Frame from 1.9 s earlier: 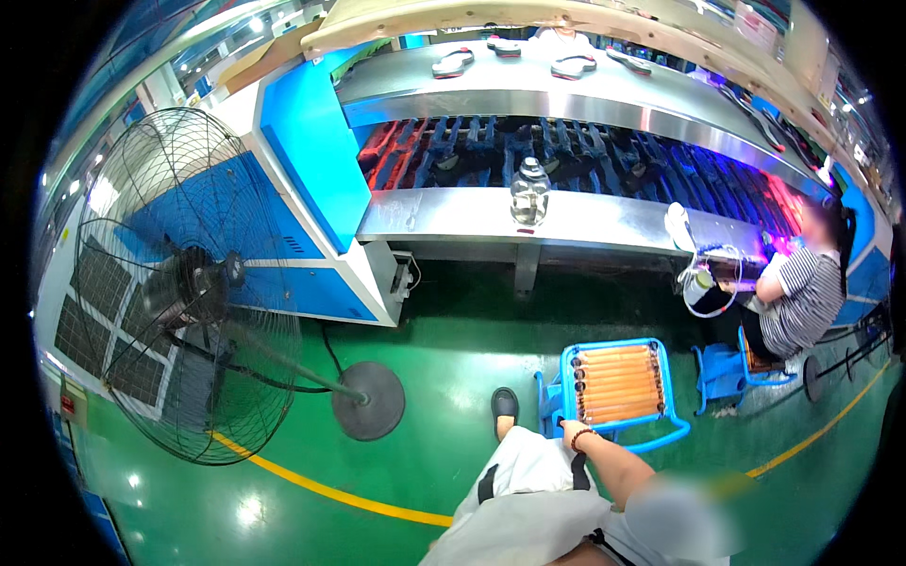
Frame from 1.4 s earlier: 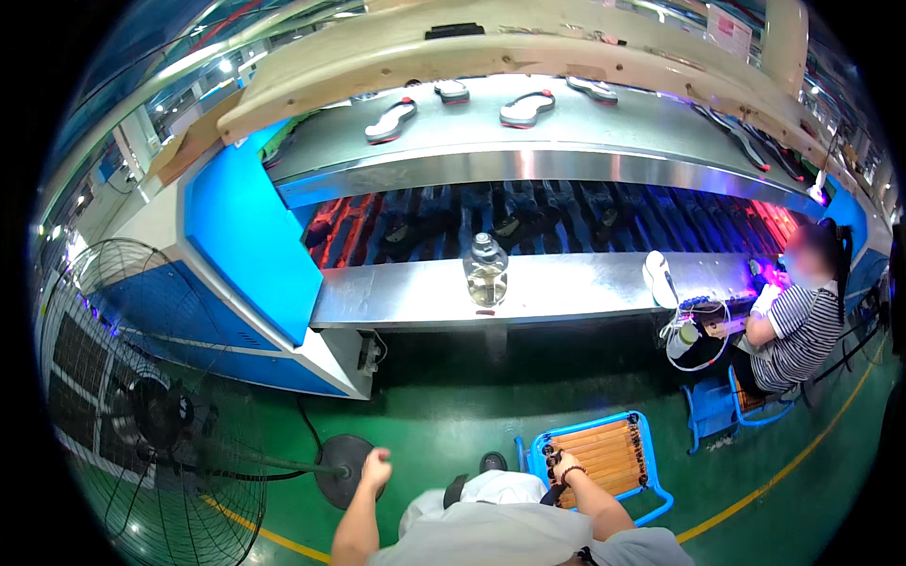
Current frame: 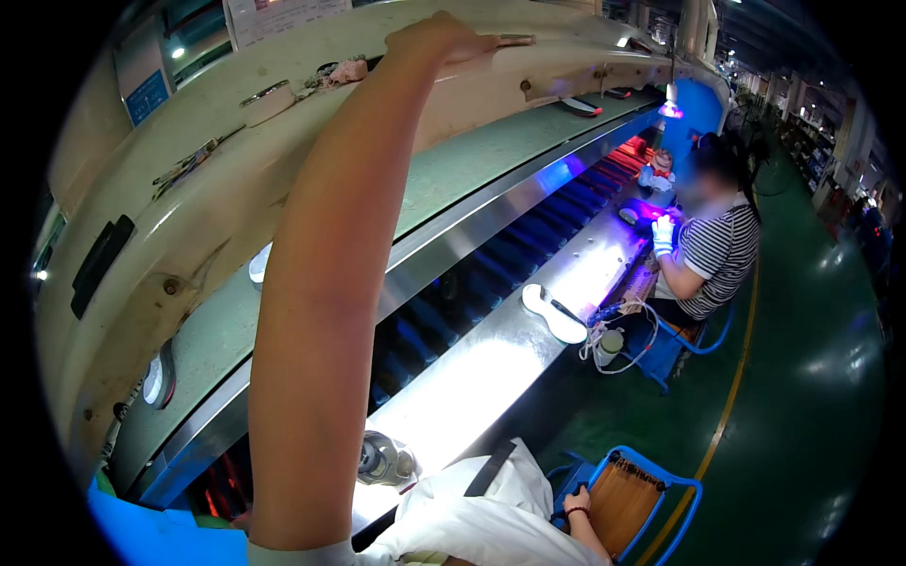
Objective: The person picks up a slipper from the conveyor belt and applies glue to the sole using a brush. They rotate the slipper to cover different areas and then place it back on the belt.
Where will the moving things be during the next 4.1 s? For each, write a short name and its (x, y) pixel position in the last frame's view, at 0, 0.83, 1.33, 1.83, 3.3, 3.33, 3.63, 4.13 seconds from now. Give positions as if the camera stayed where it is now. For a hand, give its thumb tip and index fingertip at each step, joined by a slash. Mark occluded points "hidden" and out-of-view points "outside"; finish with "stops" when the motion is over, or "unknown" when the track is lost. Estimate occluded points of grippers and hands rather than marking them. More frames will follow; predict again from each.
smartphone: (498, 41) (480, 26) (466, 37) hidden (459, 40) (459, 40) hidden hidden
black glue brush with tube: (568, 313) (568, 313) (568, 313) (568, 313) (566, 298) (569, 299) (591, 303) (587, 304)
gray and black slipper sole with red tip: (580, 106) (580, 106) (580, 106) (580, 106) (580, 106) (580, 106) (572, 121) (558, 146)
left hand: (494, 45)/(446, 25) (460, 52)/(439, 7) (456, 62)/(406, 24) (531, 158)/(542, 95) (557, 189)/(562, 171) (569, 178)/(571, 161) (603, 127)/(598, 113) (522, 170)/(522, 162)
right hand: (569, 496)/(582, 485) (562, 381)/(562, 384) (575, 406)/(572, 403) (560, 352)/(557, 367) (546, 306)/(544, 308) (546, 307)/(544, 309) (571, 315)/(566, 318) (572, 317)/(567, 319)

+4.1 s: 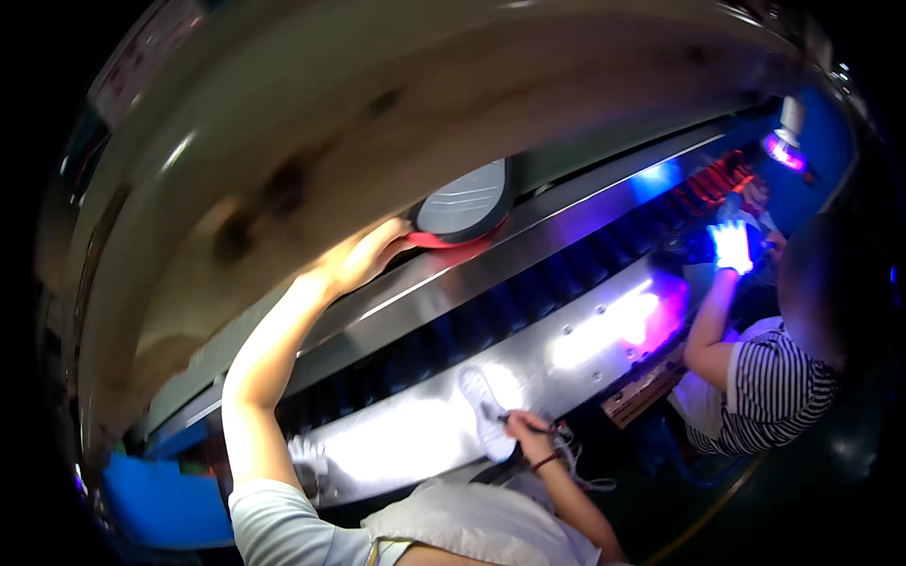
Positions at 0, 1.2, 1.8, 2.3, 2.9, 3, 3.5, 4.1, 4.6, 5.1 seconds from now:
black glue brush with tube: (518, 423) (507, 446) (518, 446) (515, 446) (523, 447) (522, 443) (443, 478) (394, 460) (398, 513) (350, 494)
gray and black slipper sole with red tip: (464, 201) (264, 454) (329, 483) (315, 492) (307, 505) (308, 502) (402, 470) (407, 478) (376, 461) (379, 489)
left hand: (402, 245)/(401, 232) (287, 532)/(290, 480) (309, 495)/(319, 470) (305, 509)/(313, 488) (269, 527)/(284, 489) (257, 520)/(272, 471) (336, 450)/(392, 426) (345, 460)/(403, 435) (326, 448)/(372, 419) (313, 456)/(357, 441)
right hand: (511, 419)/(509, 415) (510, 438)/(512, 426) (523, 438)/(524, 427) (517, 438)/(518, 427) (526, 439)/(527, 428) (526, 437)/(526, 425) (462, 464)/(454, 447) (405, 444)/(401, 426) (402, 500)/(396, 491) (364, 478)/(356, 467)

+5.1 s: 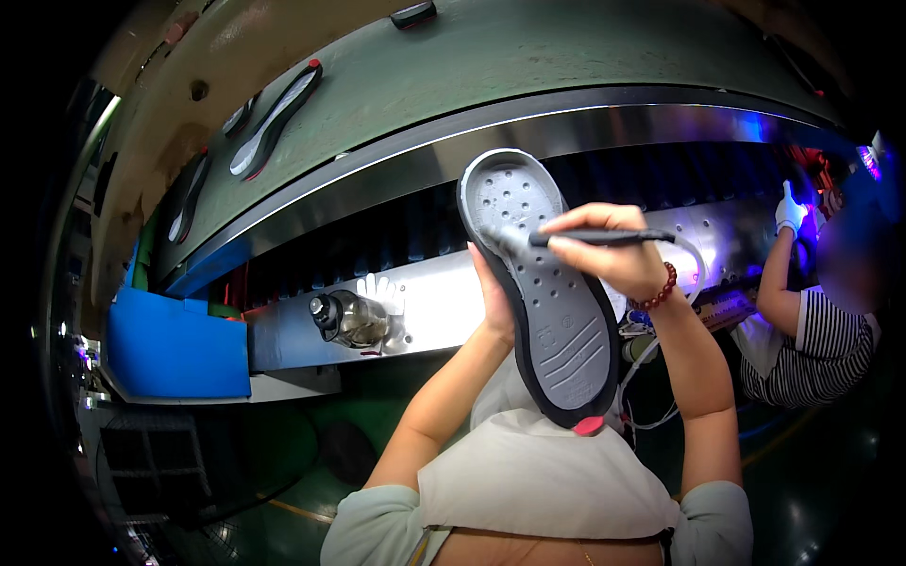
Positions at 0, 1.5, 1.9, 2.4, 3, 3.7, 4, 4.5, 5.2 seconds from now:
black glue brush with tube: (580, 238) (621, 294) (613, 307) (599, 299) (586, 320) (583, 318) (599, 299) (625, 289) (658, 283)
gray and black slipper sole with red tip: (541, 289) (474, 235) (469, 226) (510, 174) (525, 171) (553, 159) (592, 200) (578, 256) (506, 217)
left hand: (461, 244)/(539, 222) (380, 228)/(438, 172) (376, 220)/(423, 171) (417, 269)/(511, 208) (450, 233)/(498, 206) (456, 230)/(507, 205) (495, 216)/(533, 217) (517, 236)/(541, 247) (439, 214)/(499, 204)
right hand: (564, 247)/(553, 236) (605, 314)/(597, 295) (605, 321)/(599, 302) (611, 302)/(600, 286) (588, 331)/(577, 310) (574, 336)/(563, 320) (594, 316)/(579, 299) (613, 304)/(599, 290) (654, 301)/(648, 271)

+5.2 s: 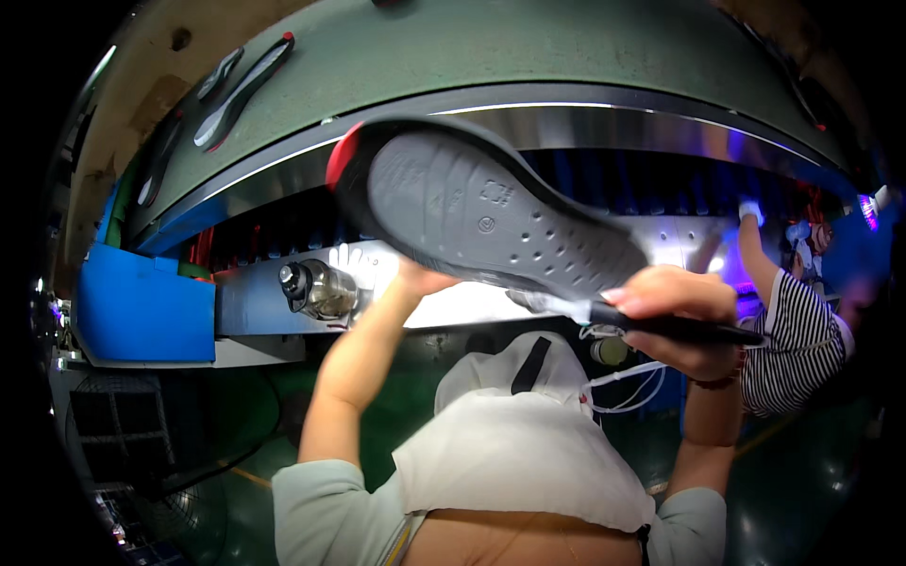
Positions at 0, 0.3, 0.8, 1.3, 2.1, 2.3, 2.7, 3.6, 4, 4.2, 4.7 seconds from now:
black glue brush with tube: (640, 321) (608, 251) (605, 232) (619, 285) (607, 278) (624, 275) (608, 304) (598, 318) (615, 323) (612, 311) (640, 304)
gray and black slipper sole with red tip: (488, 212) (543, 250) (567, 279) (550, 272) (519, 184) (500, 173) (517, 172) (553, 170) (581, 210) (579, 248) (558, 274)
left hand: (417, 200)/(483, 198) (475, 219)/(552, 228) (508, 237)/(577, 250) (485, 235)/(554, 239) (433, 170)/(510, 143) (416, 161)/(500, 123) unknown
right hand: (632, 337)/(632, 309) (603, 256)/(598, 240) (594, 233)/(595, 220) (608, 288)/(605, 270) (595, 297)/(588, 273) (606, 293)/(600, 267) (596, 313)/(590, 292) (584, 332)/(575, 310) (596, 342)/(583, 325) (600, 331)/(586, 315) (622, 316)/(612, 300)

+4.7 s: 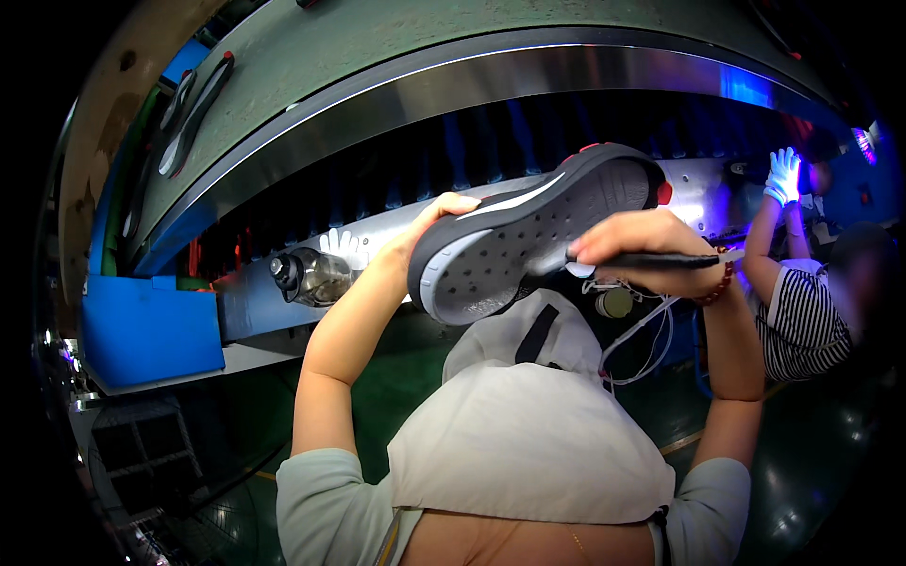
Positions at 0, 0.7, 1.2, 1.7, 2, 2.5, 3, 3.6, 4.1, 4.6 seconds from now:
black glue brush with tube: (623, 260) (633, 258) (662, 229) (606, 231) (606, 229) (647, 213) (596, 205) (616, 195) (648, 202) (612, 223)
gray and black slipper sole with red tip: (535, 233) (509, 217) (505, 214) (513, 217) (502, 221) (500, 216) (520, 214) (509, 215) (464, 196) (239, 84)
left hand: (468, 203)/(499, 209) (414, 188)/(462, 192) (397, 186)/(446, 192) (439, 168)/(487, 181) (426, 170)/(476, 181) (420, 180)/(475, 187) (455, 198)/(505, 204) (443, 197)/(494, 203) (380, 194)/(439, 190) (292, 105)/(315, 81)
right hand: (604, 274)/(590, 259) (626, 273)/(617, 257) (648, 235)/(639, 217) (596, 251)/(578, 234) (608, 244)/(592, 230) (640, 231)/(622, 207) (585, 199)/(588, 186) (599, 187)/(601, 177) (676, 213)/(663, 198) (636, 226)/(624, 217)

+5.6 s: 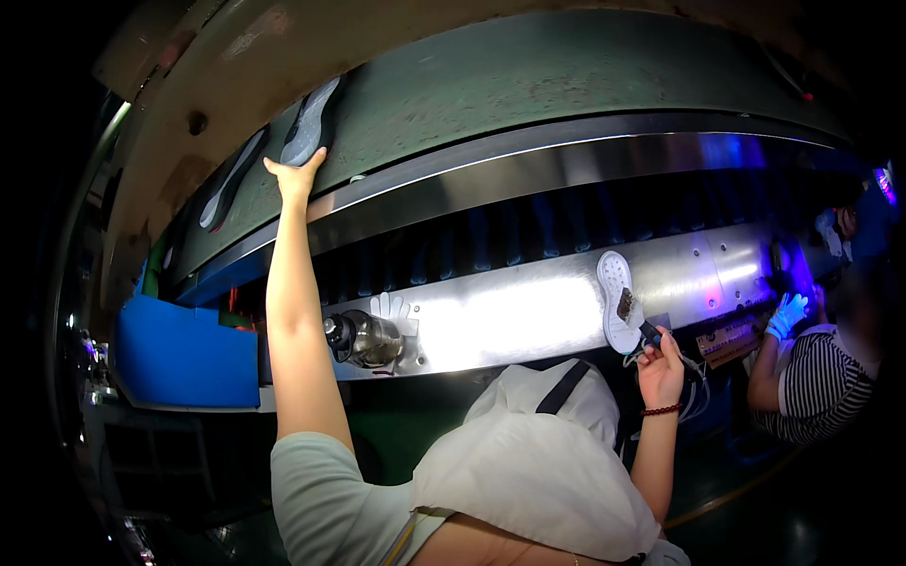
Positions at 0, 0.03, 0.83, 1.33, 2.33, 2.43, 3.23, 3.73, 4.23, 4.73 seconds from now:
black glue brush with tube: (648, 330) (648, 330) (641, 328) (663, 318) (695, 331) (697, 335) (679, 328) (693, 318) (599, 306) (613, 348)
gray and black slipper sole with red tip: (310, 120) (309, 119) (289, 152) stops
gray and black slipper sole with red tip: (787, 72) (787, 72) (787, 72) (787, 72) (779, 102) (748, 96) (501, 187) (519, 324) (568, 354) (538, 340)
left hand: (326, 149)/(261, 161) (325, 148)/(262, 159) (386, 114)/(339, 76) (689, 94)/(700, 57) (751, 97)/(735, 84) (703, 100)/(689, 83) (413, 276)/(442, 239) (418, 321)/(502, 270) (485, 308)/(553, 282) (448, 300)/(511, 263)
right hand: (667, 338)/(660, 328) (666, 338)/(659, 328) (643, 332)/(646, 321) (657, 319)/(658, 310) (691, 327)/(688, 319) (689, 329)/(688, 319) (680, 327)/(681, 318) (697, 322)/(695, 305) (586, 318)/(582, 303) (600, 363)/(598, 346)

